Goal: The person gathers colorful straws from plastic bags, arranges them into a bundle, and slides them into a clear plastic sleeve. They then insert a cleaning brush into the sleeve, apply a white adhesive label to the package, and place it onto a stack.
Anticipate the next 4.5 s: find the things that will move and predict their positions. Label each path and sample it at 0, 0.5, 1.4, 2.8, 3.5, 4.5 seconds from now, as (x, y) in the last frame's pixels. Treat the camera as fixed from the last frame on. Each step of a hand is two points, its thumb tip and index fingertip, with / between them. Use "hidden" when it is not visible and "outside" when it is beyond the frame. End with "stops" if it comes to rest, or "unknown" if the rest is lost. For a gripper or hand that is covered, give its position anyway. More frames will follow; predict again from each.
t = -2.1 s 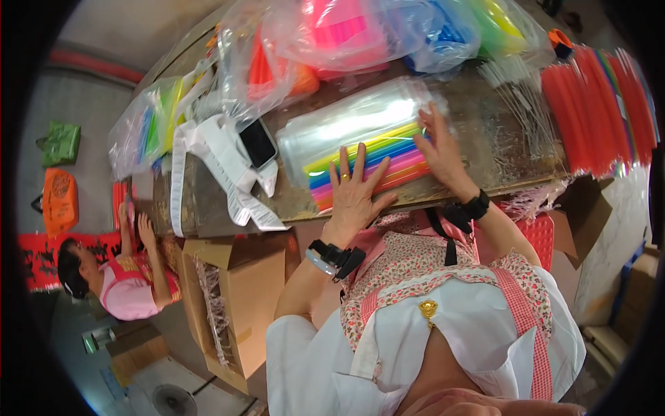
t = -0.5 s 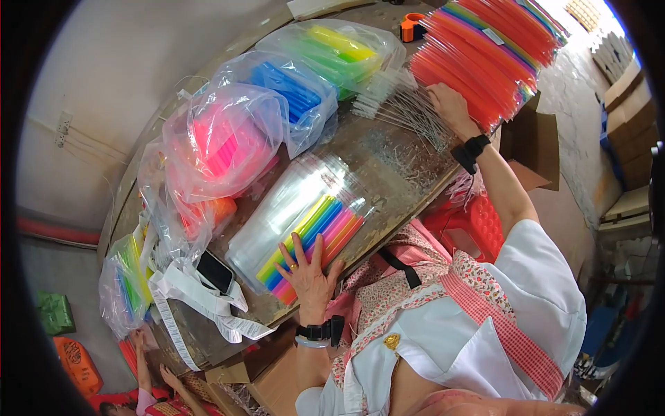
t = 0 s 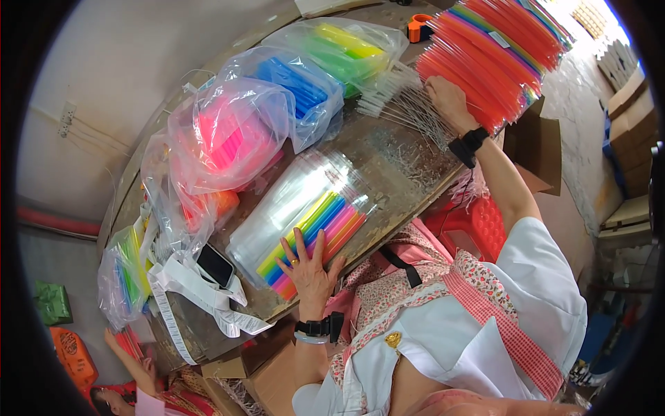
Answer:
thin wire cleaning brush: hidden (423, 133) (349, 186) (313, 204) hidden hidden
right hand: (426, 89)/(427, 87) (439, 113)/(434, 112) (382, 165)/(375, 164) (336, 174)/(332, 169) (340, 185)/(324, 161) (341, 187)/(333, 165)

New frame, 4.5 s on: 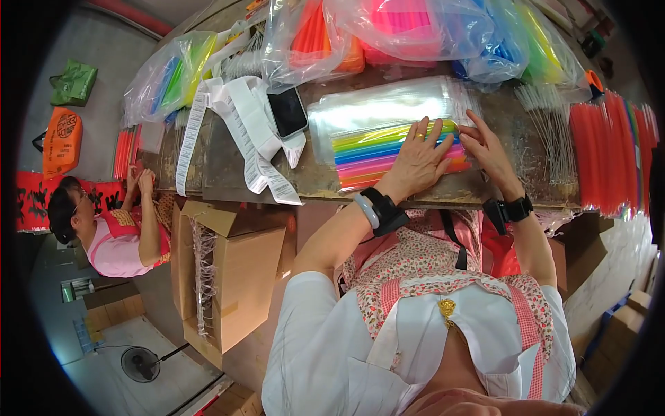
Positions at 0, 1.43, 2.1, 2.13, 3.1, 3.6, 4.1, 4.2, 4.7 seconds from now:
thin translucent seal liner: hidden hidden hidden hidden hidden hidden hidden (461, 125) (480, 132)
right hand: (466, 136)/(469, 113) (486, 144)/(481, 133) (476, 151)/(478, 124) (477, 146)/(479, 123) (468, 111)/(475, 110) (465, 114)/(469, 115) (473, 113)/(478, 116) (466, 115)/(471, 118) (484, 114)/(486, 117)

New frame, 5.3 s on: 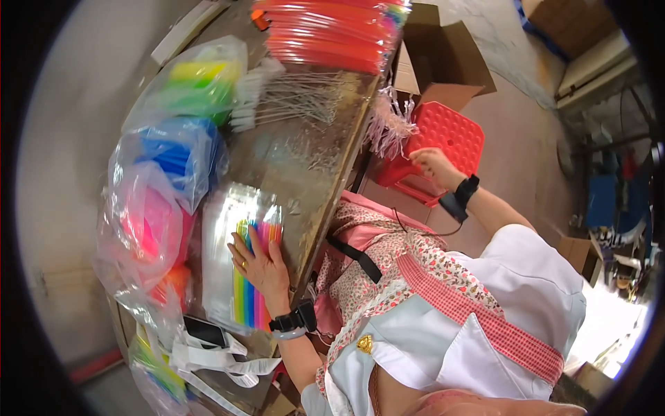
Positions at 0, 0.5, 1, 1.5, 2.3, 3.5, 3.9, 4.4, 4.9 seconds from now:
thin translucent seal liner: (406, 158) (400, 147) (393, 141) (393, 137) (399, 138) hidden hidden hidden hidden
right hand: (415, 159)/(409, 159) (405, 141)/(403, 143) (398, 136)/(393, 138) (397, 132)/(391, 136) (405, 135)/(388, 137) (402, 191)/(404, 192) (305, 194)/(299, 194) (240, 201)/(248, 195) (275, 213)/(282, 204)

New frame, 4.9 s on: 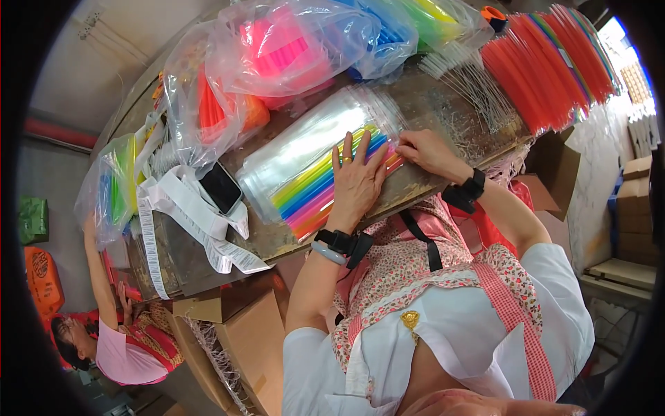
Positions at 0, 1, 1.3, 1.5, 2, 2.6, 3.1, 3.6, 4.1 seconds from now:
right hand: (397, 148)/(405, 147) (398, 113)/(390, 105) (379, 118)/(372, 113) (372, 123)/(370, 118) (362, 128)/(365, 124) (373, 141)/(361, 126) (374, 134)/(360, 110) (372, 147)/(359, 118) (323, 243)/(303, 232)

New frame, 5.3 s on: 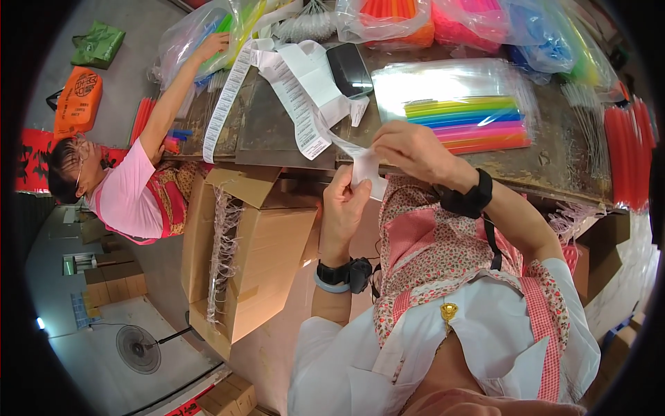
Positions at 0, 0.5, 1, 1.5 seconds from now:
clear sleeve of colorful straws: (465, 124) (463, 129) (459, 124) (536, 131)
long white label backing strip: (306, 99) (312, 98) (330, 85) (330, 85)
small white adhesive label: (369, 156) (461, 126) (455, 127) (521, 136)
left hand: (367, 182)/(368, 169) (359, 182)/(341, 167) (388, 135)/(377, 122) (439, 104)/(438, 97)
right hand: (382, 158)/(377, 150) (466, 145)/(469, 137) (501, 114)/(514, 90) (571, 196)/(582, 167)

